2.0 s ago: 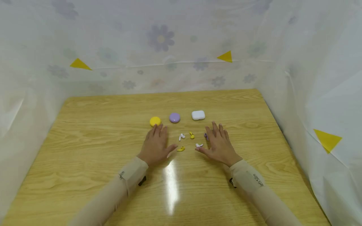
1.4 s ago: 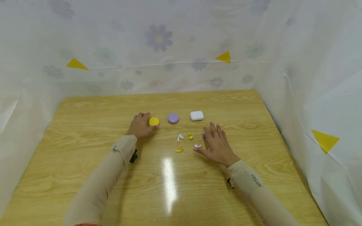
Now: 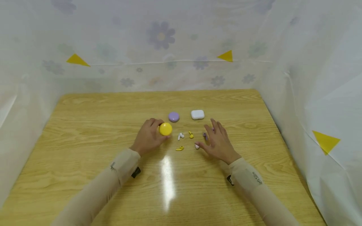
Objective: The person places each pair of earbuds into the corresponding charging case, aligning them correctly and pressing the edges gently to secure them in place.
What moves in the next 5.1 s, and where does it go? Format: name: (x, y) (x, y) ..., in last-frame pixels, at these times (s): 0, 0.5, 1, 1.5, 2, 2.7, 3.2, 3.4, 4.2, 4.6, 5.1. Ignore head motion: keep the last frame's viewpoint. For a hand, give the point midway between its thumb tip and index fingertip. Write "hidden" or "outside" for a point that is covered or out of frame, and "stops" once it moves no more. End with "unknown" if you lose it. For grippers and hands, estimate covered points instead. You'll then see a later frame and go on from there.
round yellow charging case: (166, 129) (177, 141) (180, 145) (180, 143) (181, 144) (180, 142) (177, 137) (171, 134) stops
left hand: (167, 131) (179, 142) (183, 144) (182, 145) (181, 146) (181, 146) (176, 143) (171, 141) stops
right hand: (203, 134) (191, 134) (184, 143) (185, 144) (185, 144) (183, 140) (185, 130) (187, 135) (181, 147) (183, 147) (184, 141)

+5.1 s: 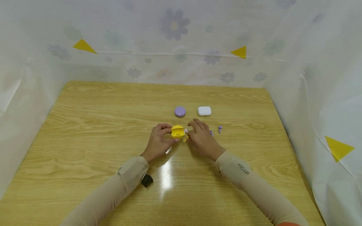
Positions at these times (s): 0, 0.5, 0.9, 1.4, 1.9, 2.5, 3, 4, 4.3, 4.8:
round yellow charging case: (178, 131) (180, 131) (181, 131) (181, 132) (180, 131) (180, 131) (183, 130) stops
yellow earbud: (186, 139) (190, 129) (185, 130) (182, 131) hidden hidden hidden hidden hidden hidden
left hand: (178, 138) (180, 137) (183, 137) stops
right hand: (190, 138) (193, 128) (190, 127) (189, 129) (186, 133) (186, 133) (201, 115) (202, 134) (200, 135) (199, 132)

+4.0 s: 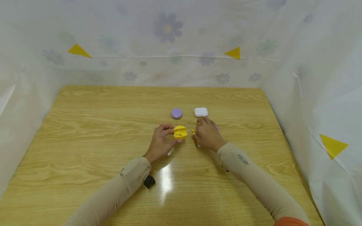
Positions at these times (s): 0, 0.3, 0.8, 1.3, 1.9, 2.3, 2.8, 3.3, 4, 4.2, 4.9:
yellow earbud: (193, 132) (193, 132) (191, 132) (192, 130) (192, 128) (188, 131) (185, 132) hidden hidden hidden hidden
right hand: (198, 135) (196, 136) (195, 134) (197, 129) (198, 126) (195, 134) (193, 131) (191, 132) stops

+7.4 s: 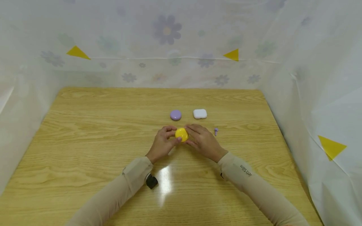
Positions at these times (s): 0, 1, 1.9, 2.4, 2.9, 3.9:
round yellow charging case: (182, 135) (159, 114) (155, 113) stops
left hand: (183, 137) (157, 118) (152, 115) (151, 117) (149, 116) (166, 141)
right hand: (187, 135) (196, 135) (199, 135) (201, 133) (205, 119) (203, 114)

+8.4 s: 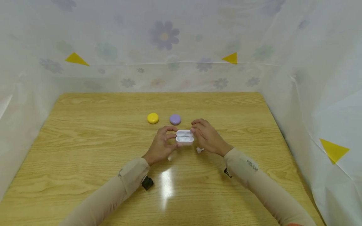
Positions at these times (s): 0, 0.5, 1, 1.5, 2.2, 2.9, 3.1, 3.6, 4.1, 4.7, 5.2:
white charging case: (184, 137) (179, 132) (181, 130) (178, 129) (172, 127) (174, 127) (175, 127) stops
white earbud: (181, 140) (181, 140) (181, 140) (181, 140) (182, 140) (186, 137) (189, 132) (190, 119) (181, 124) (175, 130) (174, 131)
left hand: (182, 142) (178, 137) (178, 136) (177, 134) (170, 131) (172, 132) (173, 132) (176, 132) (178, 132) stops
right hand: (193, 130) (188, 132) (180, 135) (182, 138) (184, 139) (188, 136) (192, 131) (193, 120) (182, 124) (178, 129) (177, 130)

